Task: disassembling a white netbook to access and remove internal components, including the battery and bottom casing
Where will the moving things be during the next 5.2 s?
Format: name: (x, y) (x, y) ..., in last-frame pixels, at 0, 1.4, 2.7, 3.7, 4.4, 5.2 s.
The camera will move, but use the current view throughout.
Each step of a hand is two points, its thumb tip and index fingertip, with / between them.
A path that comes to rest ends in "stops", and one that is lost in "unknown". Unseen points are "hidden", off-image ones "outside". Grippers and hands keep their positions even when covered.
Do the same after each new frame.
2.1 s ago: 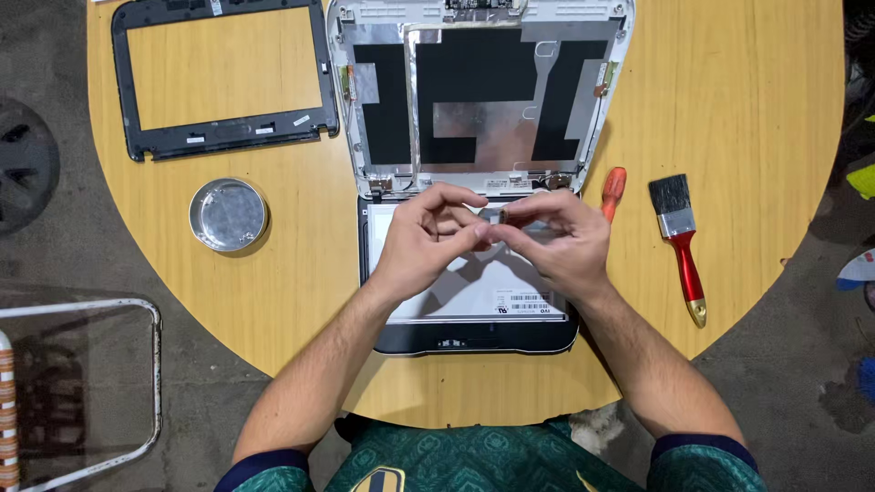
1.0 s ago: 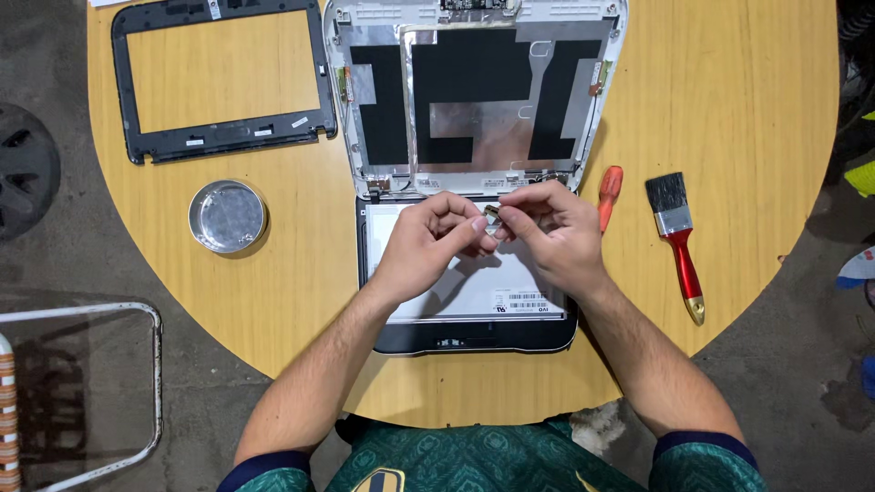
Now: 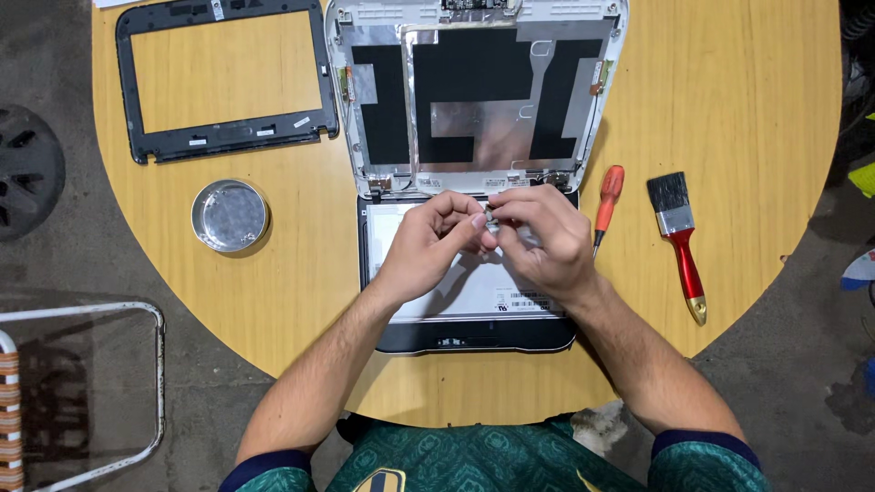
right hand: (498, 210)/(491, 212) (490, 231)/(490, 204) (482, 233)/(495, 208) (485, 226)/(495, 212) (491, 224)/(501, 213) (490, 220)/(506, 205)

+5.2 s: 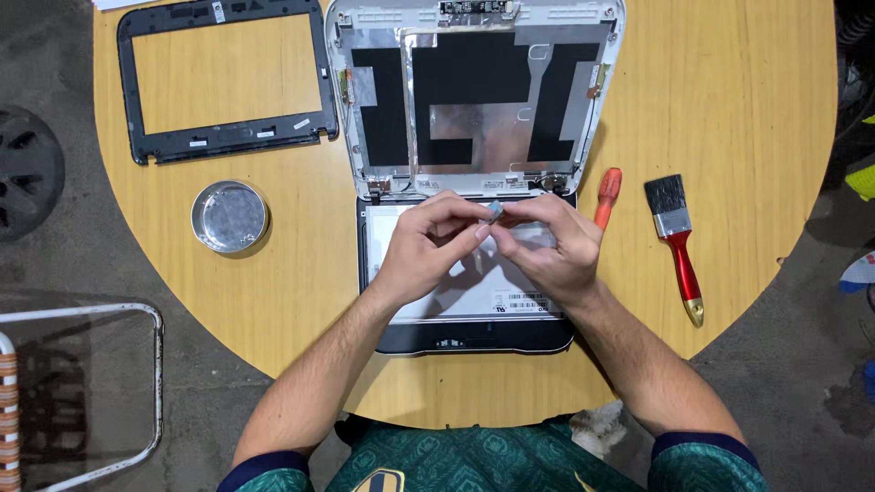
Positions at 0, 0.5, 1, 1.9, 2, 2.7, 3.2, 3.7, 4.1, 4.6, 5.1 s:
left hand: (485, 227)/(490, 213) (483, 221)/(487, 214) (481, 215)/(483, 210) (478, 212)/(485, 203) (480, 214)/(487, 205) (477, 211)/(483, 202) (485, 225)/(489, 217) (481, 224)/(488, 218) (474, 224)/(485, 221) (470, 220)/(471, 207) (472, 229)/(474, 211)
right hand: (489, 222)/(504, 207) (492, 217)/(495, 212) (494, 214)/(496, 210) (485, 219)/(490, 204) (487, 215)/(488, 206) (497, 218)/(485, 222) (493, 223)/(493, 215) (495, 219)/(492, 216) (484, 233)/(486, 226) (526, 190)/(532, 184) (537, 195)/(537, 176)

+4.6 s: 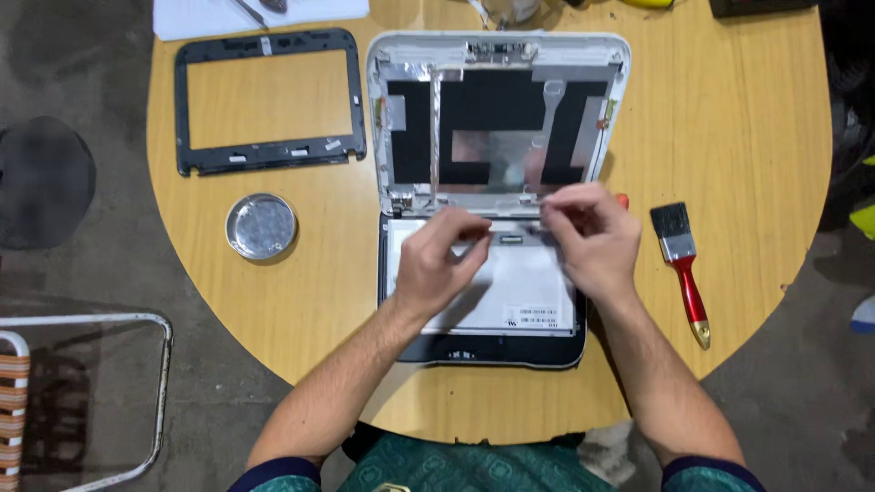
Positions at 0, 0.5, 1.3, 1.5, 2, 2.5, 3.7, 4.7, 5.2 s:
LCD screen panel: (481, 279) (482, 278) (483, 292) (481, 300) (480, 302) (475, 311) (372, 390) (317, 362) (335, 332)
left hand: (485, 235)/(487, 223) (485, 246)/(489, 229) (477, 255)/(479, 235) (480, 268)/(479, 239) (454, 284)/(462, 247) (397, 336)/(377, 304) (338, 316)/(359, 309) (268, 269)/(338, 303) (320, 284)/(363, 303)
right hand: (538, 209)/(544, 203) (548, 215)/(548, 196) (542, 266)/(548, 238) (530, 268)/(540, 242) (532, 284)/(537, 256) (519, 373)/(479, 287) (388, 430)/(306, 433) (348, 436)/(224, 361) (302, 439)/(250, 301)

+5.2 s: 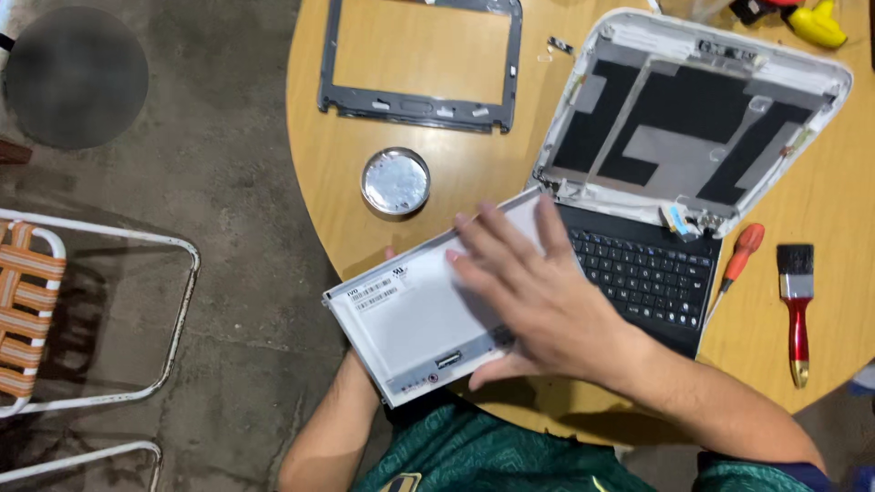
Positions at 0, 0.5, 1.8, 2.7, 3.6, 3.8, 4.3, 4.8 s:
white netbook: (654, 191) (654, 191) (654, 191) (654, 191) (630, 212) (633, 215) (632, 204) (621, 198)
LCD screen panel: (451, 298) (482, 260) (392, 48) (410, 48) (430, 50) stops
left hand: (409, 246)/(447, 273) (428, 275)/(464, 298) (472, 299)/(491, 286) (473, 299)/(492, 284) (528, 287)/(526, 239) (527, 280)/(527, 233) (518, 258)/(527, 218) (540, 251)/(529, 192)
right hand: (467, 401)/(442, 254) (508, 338)/(559, 237) (403, 128)/(374, 18) (411, 97)/outside (683, 338)/(705, 325) (683, 338)/(710, 319) (687, 324)/(707, 316) (746, 243)/(773, 213)

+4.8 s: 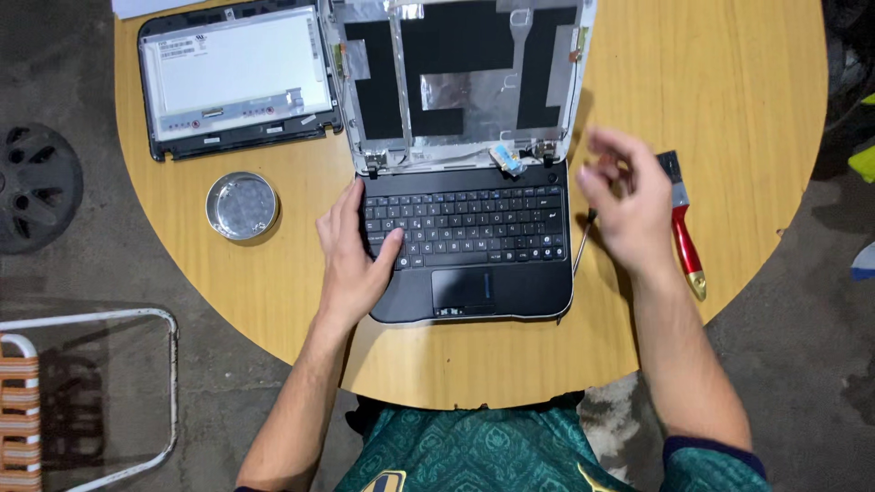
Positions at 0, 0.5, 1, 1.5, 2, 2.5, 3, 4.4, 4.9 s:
white netbook: (462, 164) (465, 164) (458, 184) (452, 225) (467, 244) (471, 239) (468, 239) (455, 283) (463, 295)
left hand: (395, 238)/(360, 184) (430, 246)/(350, 176) (429, 241)/(349, 175) (291, 213)/(320, 179) (358, 200)/(360, 164) (369, 189)/(368, 157) (383, 217)/(373, 173) (319, 279)/(391, 228) (393, 286)/(360, 244)

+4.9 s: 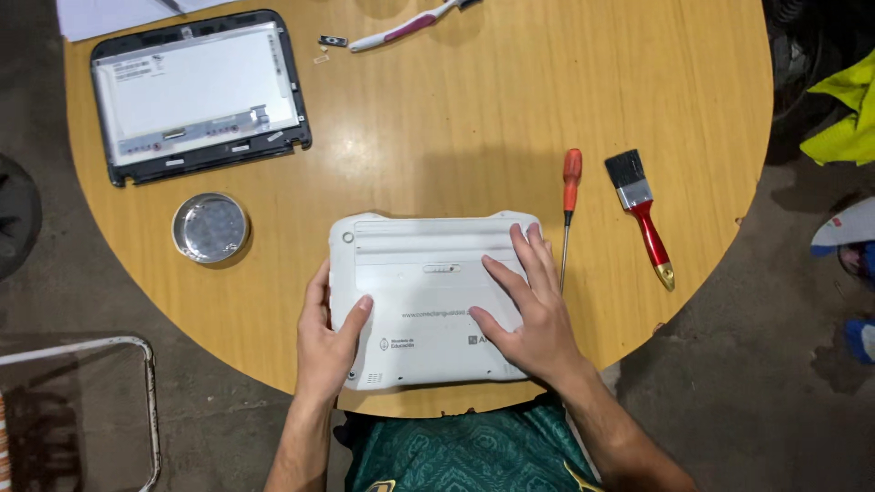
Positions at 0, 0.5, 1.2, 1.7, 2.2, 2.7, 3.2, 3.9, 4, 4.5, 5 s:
white netbook: (435, 301) (430, 254) (427, 255) (428, 255) (427, 255) (430, 255) (432, 252) (429, 252) (429, 252) (429, 246) (432, 254)
orange-handled screwdriver: (567, 216) (567, 216) (567, 216) (567, 216) (567, 216) (568, 227) (651, 262) (636, 313) (630, 319) (617, 362) (626, 379)
left hand: (363, 297)/(329, 258) (367, 269)/(324, 227) (348, 262)/(319, 229) (349, 264)/(321, 228) (348, 263)/(316, 227) (346, 265)/(321, 231) (398, 297)/(366, 269) (460, 330)/(432, 305) (460, 330)/(431, 306) (461, 327)/(431, 297) (489, 332)/(458, 289)
right hand: (472, 304)/(483, 256) (484, 237)/(526, 184) (518, 179)/(523, 173) (512, 176)/(521, 176) (532, 155)/(528, 155) (552, 201)/(580, 172) (650, 224)/(716, 162) (630, 291)/(721, 270) (624, 298)/(703, 283) (623, 374)/(664, 332) (637, 367)/(679, 348)

